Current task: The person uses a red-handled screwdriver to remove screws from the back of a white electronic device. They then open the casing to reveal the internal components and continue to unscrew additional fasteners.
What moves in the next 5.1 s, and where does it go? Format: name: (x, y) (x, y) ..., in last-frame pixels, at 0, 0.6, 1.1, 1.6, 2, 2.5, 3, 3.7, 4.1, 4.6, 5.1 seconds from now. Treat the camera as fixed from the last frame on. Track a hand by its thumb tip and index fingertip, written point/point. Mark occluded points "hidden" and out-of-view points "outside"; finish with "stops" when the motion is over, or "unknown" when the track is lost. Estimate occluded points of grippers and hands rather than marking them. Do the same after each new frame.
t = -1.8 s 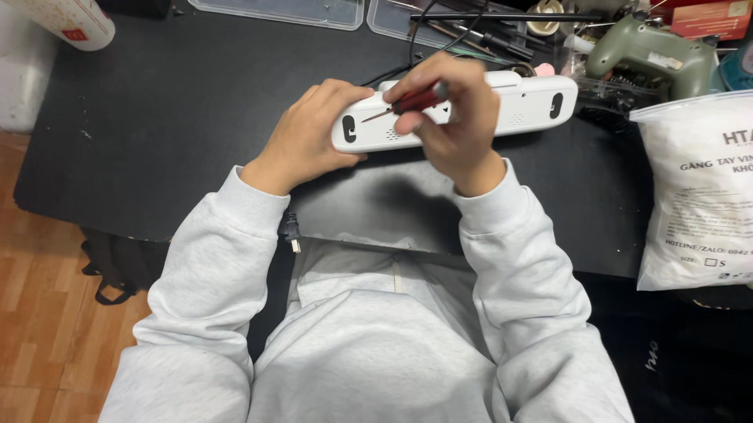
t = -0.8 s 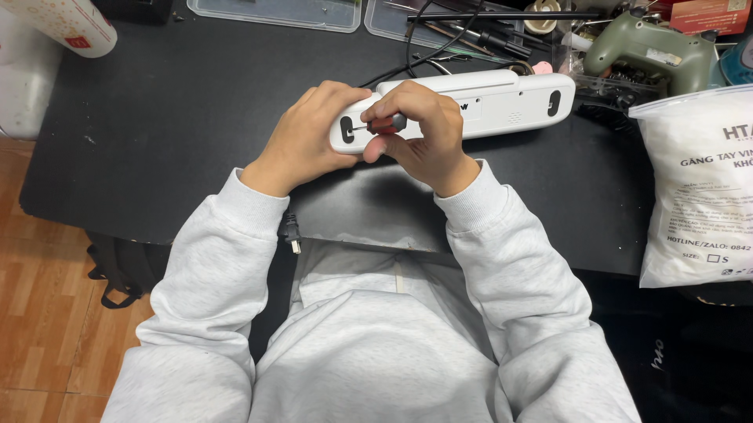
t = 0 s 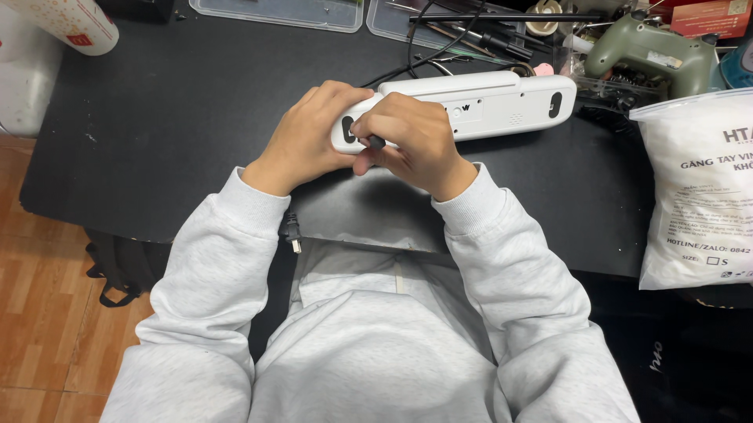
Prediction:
right hand: (344, 168)/(352, 133) (342, 157)/(358, 136) (338, 158)/(347, 144) (339, 160)/(338, 145) (350, 149)/(337, 122) (341, 158)/(341, 146) (350, 143)/(346, 131) (369, 135)/(358, 133) (365, 135)/(361, 126) (357, 157)/(362, 138) (370, 133)/(368, 123)

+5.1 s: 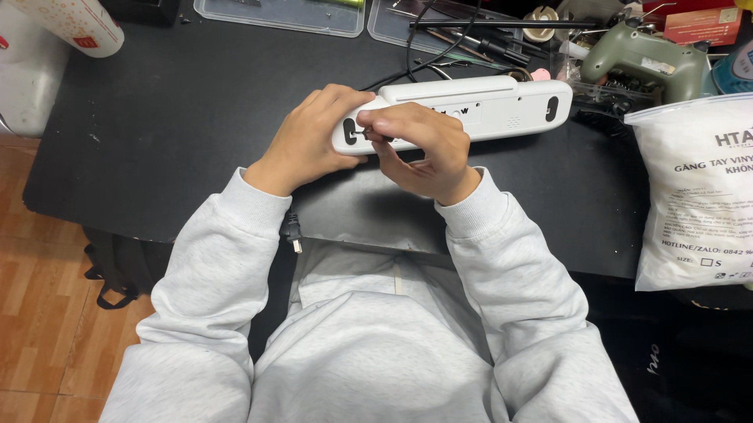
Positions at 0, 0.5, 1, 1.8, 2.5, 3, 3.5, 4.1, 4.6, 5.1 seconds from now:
right hand: (372, 134)/(369, 124) (367, 139)/(365, 137) (382, 138)/(368, 139) (383, 135)/(373, 129) (380, 138)/(371, 154) (365, 142)/(361, 152) (376, 134)/(371, 126) (369, 135)/(368, 133) (382, 137)/(374, 140) (364, 148)/(375, 150)

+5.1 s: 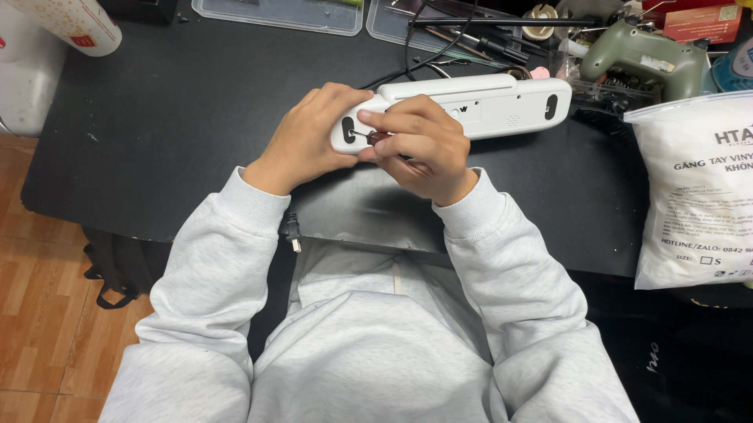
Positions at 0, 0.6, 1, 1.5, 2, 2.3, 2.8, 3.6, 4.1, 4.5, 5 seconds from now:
red-handled screwdriver: (376, 139) (375, 132) (381, 127) (379, 111) stops
long white electronic device: (453, 115) (453, 123) (461, 159) stops
left hand: (357, 156)/(371, 96) (372, 166)/(372, 111) (372, 192)/(372, 146) (372, 194)/(384, 140) (373, 195)/(378, 144) (372, 196)/(386, 139) (374, 196)/(385, 135) (373, 194)/(383, 139) (373, 194)/(377, 147) (371, 195)/(386, 139) (373, 195)/(381, 141)
right hand: (363, 146)/(374, 149) (375, 134)/(380, 129) (375, 140)/(383, 107) (377, 118)/(390, 73) (370, 119)/(390, 75) (389, 115)/(397, 65) (375, 120)/(397, 90) (375, 120)/(391, 86) (383, 125)/(391, 82) (390, 109)/(397, 66) (374, 120)/(395, 75)

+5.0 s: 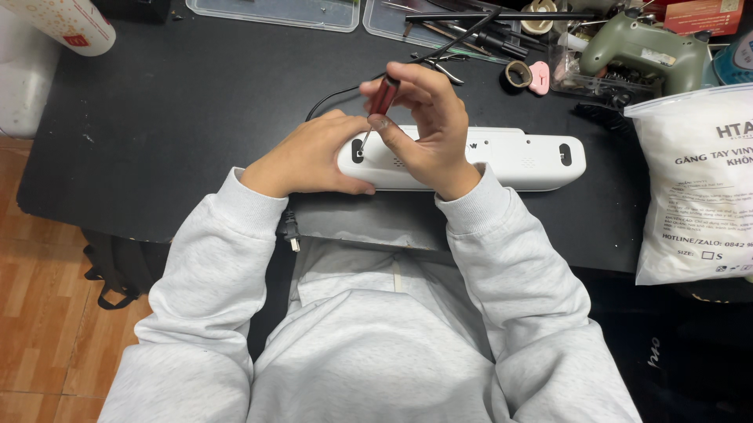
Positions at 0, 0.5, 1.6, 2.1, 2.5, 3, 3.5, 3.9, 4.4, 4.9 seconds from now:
red-handled screwdriver: (380, 106) (381, 113) (379, 107) (381, 103) (404, 89) (438, 69) (439, 69) (444, 65) stops
left hand: (371, 193)/(380, 139) (372, 192)/(379, 141) (374, 193)/(375, 141) (373, 190)/(381, 137) (373, 185)/(380, 131) (376, 180)/(359, 159) (379, 182)/(356, 158) (367, 168)/(356, 161) (355, 156)/(345, 155) (354, 144)/(346, 154)
right hand: (371, 118)/(392, 72) (369, 126)/(387, 87) (376, 115)/(391, 68) (382, 112)/(391, 64) (410, 91)/(433, 42) (444, 71)/(485, 15) (447, 68)/(488, 16) (453, 66)/(494, 14) stops

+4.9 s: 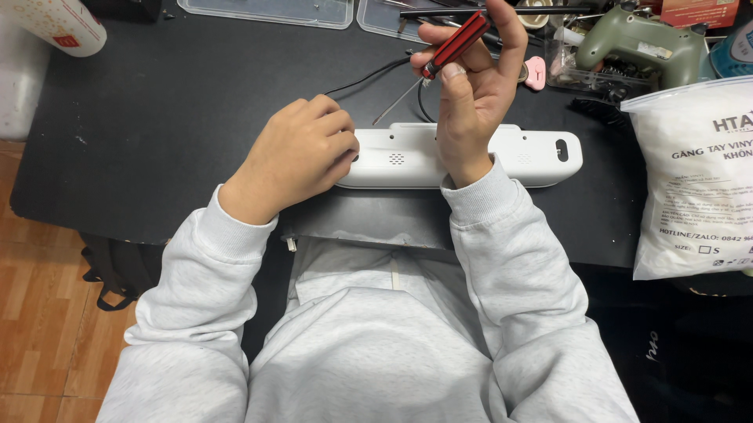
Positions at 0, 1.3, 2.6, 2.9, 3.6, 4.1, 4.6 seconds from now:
left hand: (349, 143)/(341, 153) (346, 142)/(344, 148) (329, 75)/(307, 41) (302, 56)/(309, 25) (304, 30)/(311, 13) (335, 40)/(362, 26) (335, 43)/(354, 45)

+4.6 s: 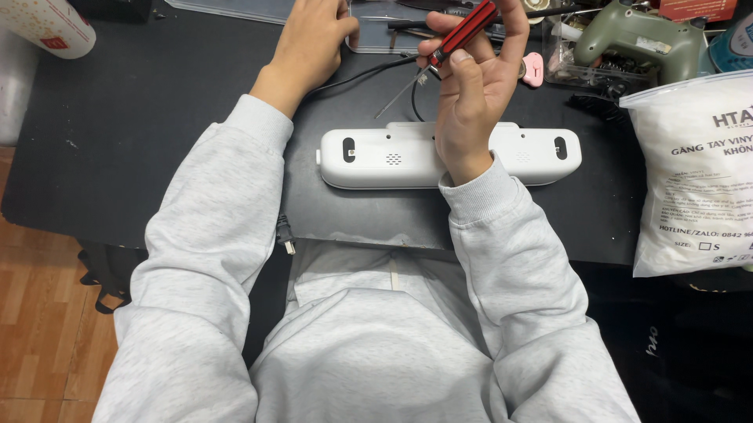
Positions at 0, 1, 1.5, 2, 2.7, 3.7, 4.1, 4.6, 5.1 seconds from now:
red-handled screwdriver: (448, 47) (447, 46) (419, 60) (405, 71) (407, 81) (404, 82) (401, 81) (408, 87) (408, 79)
left hand: (329, 40)/(349, 43) (347, 17)/(359, 10) (376, 65)/(387, 65) (393, 120)/(387, 125) (398, 127)/(388, 132) stops
right hand: (456, 49)/outside (456, 48)/outside (413, 63)/(445, 4) (401, 73)/(421, 19) (404, 87)/(411, 38) (385, 88)/(413, 49) (389, 87)/(408, 42) (395, 93)/(411, 53) (402, 79)/(415, 31)

